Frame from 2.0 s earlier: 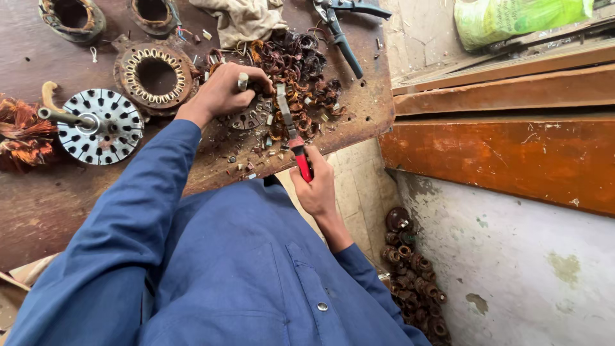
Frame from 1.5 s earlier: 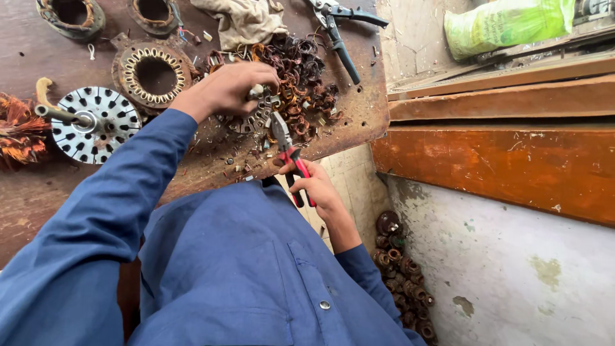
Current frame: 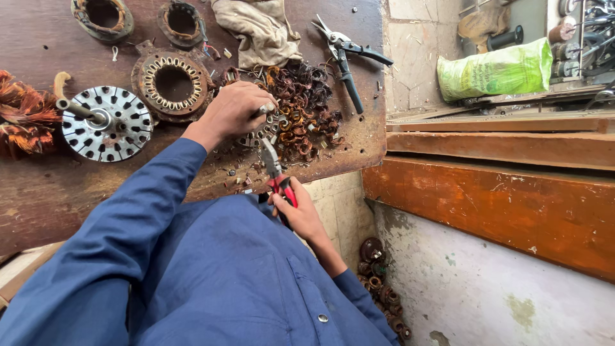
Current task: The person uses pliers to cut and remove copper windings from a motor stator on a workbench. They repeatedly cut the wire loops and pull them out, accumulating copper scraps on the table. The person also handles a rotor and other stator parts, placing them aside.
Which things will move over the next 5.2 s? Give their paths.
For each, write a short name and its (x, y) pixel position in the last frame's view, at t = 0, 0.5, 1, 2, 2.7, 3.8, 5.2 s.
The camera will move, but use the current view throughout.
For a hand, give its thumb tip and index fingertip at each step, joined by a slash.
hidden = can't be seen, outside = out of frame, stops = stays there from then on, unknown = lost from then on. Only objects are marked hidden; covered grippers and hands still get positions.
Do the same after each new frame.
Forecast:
red and black handled pliers: (279, 182) (269, 172) (276, 178) (280, 171) (269, 172) (268, 170) (279, 177)
left hand: (265, 116)/(270, 109) (264, 116)/(271, 110) (262, 115)/(270, 109) (259, 122)/(274, 109) stops
right hand: (274, 196)/(273, 184) (272, 186)/(266, 180) (273, 186)/(267, 176) (281, 186)/(276, 181) (275, 181)/(266, 180) (271, 177)/(264, 174) (277, 188)/(272, 179)

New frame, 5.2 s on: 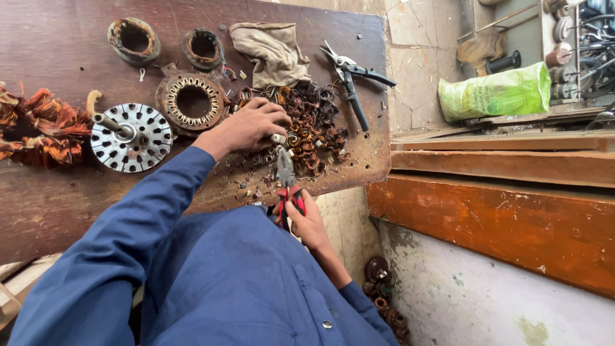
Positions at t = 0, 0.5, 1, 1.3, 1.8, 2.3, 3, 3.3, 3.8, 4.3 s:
red and black handled pliers: (289, 190) (279, 193) (287, 189) (288, 186) (289, 179) (287, 185) (288, 186) (276, 184) (276, 189) (281, 185)
left hand: (271, 143)/(284, 136) (270, 140)/(282, 130) (268, 140)/(277, 120) (268, 143)/(275, 117) (271, 129)/(275, 114) (267, 140)/(279, 129) (271, 138)/(283, 128) (269, 141)/(287, 133) (269, 137)/(283, 128) (272, 136)/(285, 127)
right hand: (287, 201)/(282, 193) (284, 202)/(275, 196) (296, 197)/(280, 191) (297, 193)/(282, 190) (293, 189)/(281, 183) (295, 191)/(282, 192) (291, 196)/(287, 187) (282, 194)/(272, 189) (277, 199)/(280, 194) (287, 198)/(283, 185)

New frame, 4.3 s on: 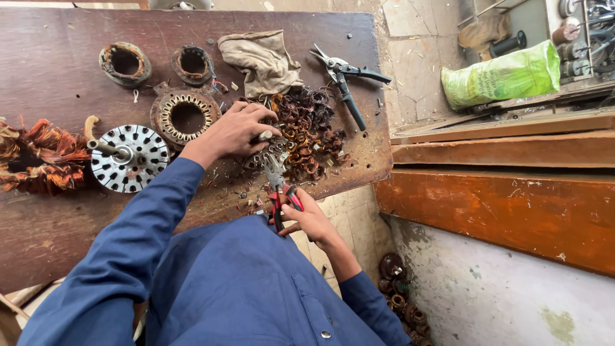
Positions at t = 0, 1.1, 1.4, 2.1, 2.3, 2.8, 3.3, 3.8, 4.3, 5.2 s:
red and black handled pliers: (280, 192) (270, 187) (268, 201) (275, 193) (278, 191) (276, 194) (288, 186) (284, 192) (279, 191) (276, 191)
left hand: (267, 145)/(279, 134) (257, 152)/(277, 143) (264, 148)/(276, 142) (268, 147)/(270, 122) (266, 144)/(262, 121) (267, 149)/(264, 120) (265, 145)/(263, 122) (265, 144)/(265, 121) (267, 152)/(271, 131) (266, 149)/(274, 131)
right hand: (286, 205)/(282, 192) (275, 196)/(268, 200) (269, 213)/(267, 209) (278, 201)/(266, 200) (284, 198)/(269, 200) (283, 197)/(270, 211) (288, 194)/(276, 205) (286, 201)/(274, 206) (280, 196)/(271, 205) (280, 195)/(267, 202)

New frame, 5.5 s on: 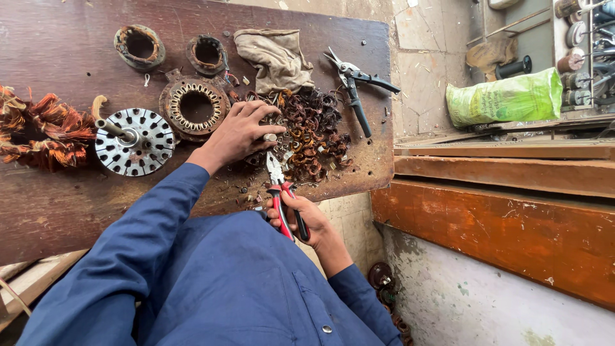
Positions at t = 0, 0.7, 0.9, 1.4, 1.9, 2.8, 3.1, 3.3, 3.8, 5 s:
red and black handled pliers: (280, 187) (301, 182) (285, 188) (280, 187) (284, 186) (283, 185) (283, 187) (285, 187) (294, 187) (283, 184)
right hand: (286, 191)/(273, 194) (299, 192)/(291, 193) (288, 197)/(275, 191) (285, 192)/(276, 201) (282, 196)/(281, 204) (288, 192)/(274, 197) (288, 191)/(276, 198) (289, 191)/(279, 203) (289, 199)/(281, 196) (286, 189)/(275, 200)

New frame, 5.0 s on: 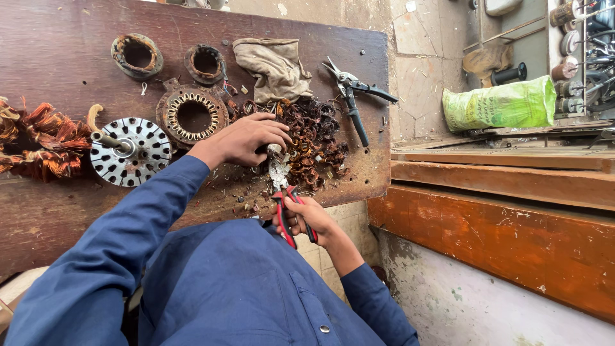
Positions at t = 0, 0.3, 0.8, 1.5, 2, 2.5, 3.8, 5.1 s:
red and black handled pliers: (283, 192) (287, 203) (288, 199) (287, 210) (283, 197) (279, 199) (288, 190) (303, 183)
dark slotted stator disc with shaft: (265, 154) (265, 155) (261, 154) (259, 156) (262, 152) (261, 153) (261, 154) (258, 143)
left hand: (263, 156)/(284, 149) (265, 154)/(284, 147) (263, 156)/(283, 136) (259, 155)/(280, 140) (258, 156)/(281, 140) (258, 158)/(279, 145) (262, 156)/(281, 151) (272, 144)/(282, 121)
right hand: (286, 197)/(275, 208) (286, 209)/(277, 210) (290, 207)/(278, 204) (286, 220)/(281, 222) (285, 203)/(272, 205) (280, 207)/(270, 205) (291, 200)/(289, 208) (306, 190)/(304, 202)

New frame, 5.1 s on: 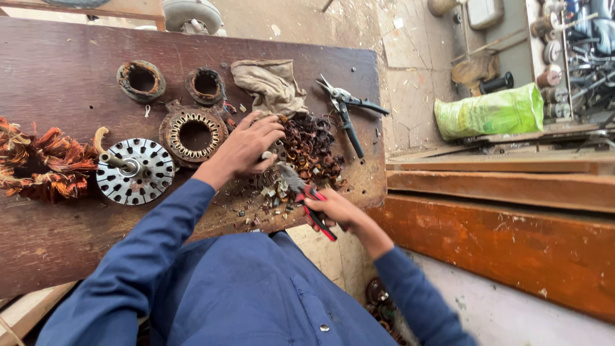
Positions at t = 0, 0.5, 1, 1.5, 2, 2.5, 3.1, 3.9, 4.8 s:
red and black handled pliers: (305, 193) (316, 159) (324, 165) stops
dark slotted stator disc with shaft: (259, 157) (259, 159) (269, 166) (271, 166) (270, 169) (263, 164) (266, 164) (254, 154) (255, 156)
left hand: (273, 157)/(281, 135) (265, 145)/(269, 127) (267, 149)/(276, 131) (264, 150)/(272, 131) (256, 145)/(276, 134) (245, 139)/(270, 127) (244, 141)/(269, 122) (230, 138)/(243, 114) (249, 141)/(251, 114)
right hand: (308, 200)/(307, 211) (307, 167)/(323, 158) (297, 162)/(293, 170) (302, 161)/(292, 160) (297, 167)/(294, 164) (303, 169)/(306, 162) (283, 171)/(302, 160) (275, 183)/(295, 161) (301, 162)/(302, 162)

